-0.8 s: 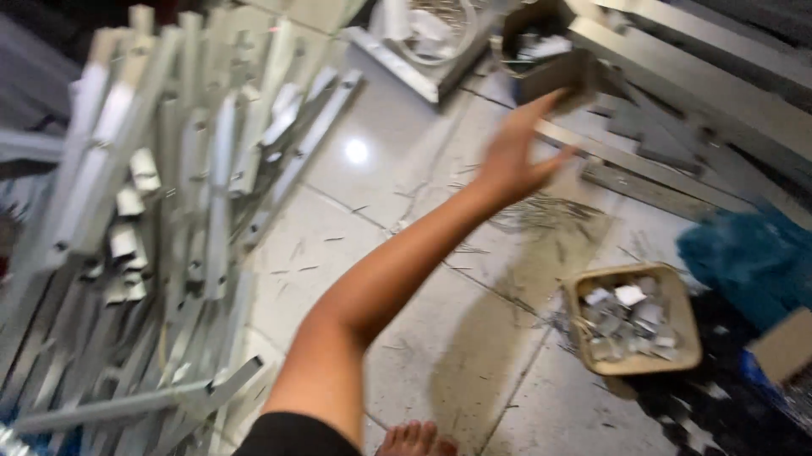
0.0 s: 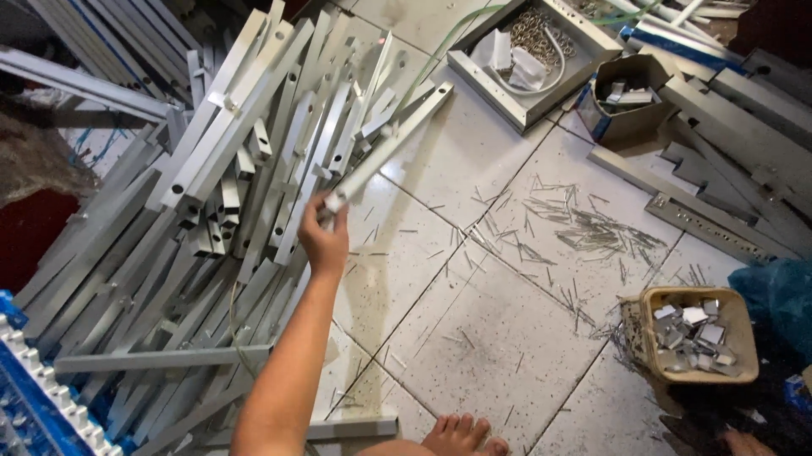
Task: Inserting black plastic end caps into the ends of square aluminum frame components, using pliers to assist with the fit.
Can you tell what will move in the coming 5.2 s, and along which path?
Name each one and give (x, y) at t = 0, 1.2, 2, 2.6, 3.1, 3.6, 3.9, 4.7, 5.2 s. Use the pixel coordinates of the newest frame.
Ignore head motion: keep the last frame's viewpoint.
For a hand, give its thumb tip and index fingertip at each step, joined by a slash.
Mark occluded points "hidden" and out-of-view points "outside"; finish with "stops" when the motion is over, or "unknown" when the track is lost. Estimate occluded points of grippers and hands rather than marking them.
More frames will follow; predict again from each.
square aluminum tube with holes: (387, 147) outside outside outside outside outside outside (481, 284) (492, 316)
red-handled pliers: hidden outside outside outside outside outside outside outside (677, 429)
left hand: (345, 209)/(330, 198) outside outside outside outside outside outside (449, 246)/(443, 256) (544, 359)/(543, 333)
right hand: (499, 444)/(482, 440) outside outside outside outside outside outside outside (701, 446)/(699, 425)

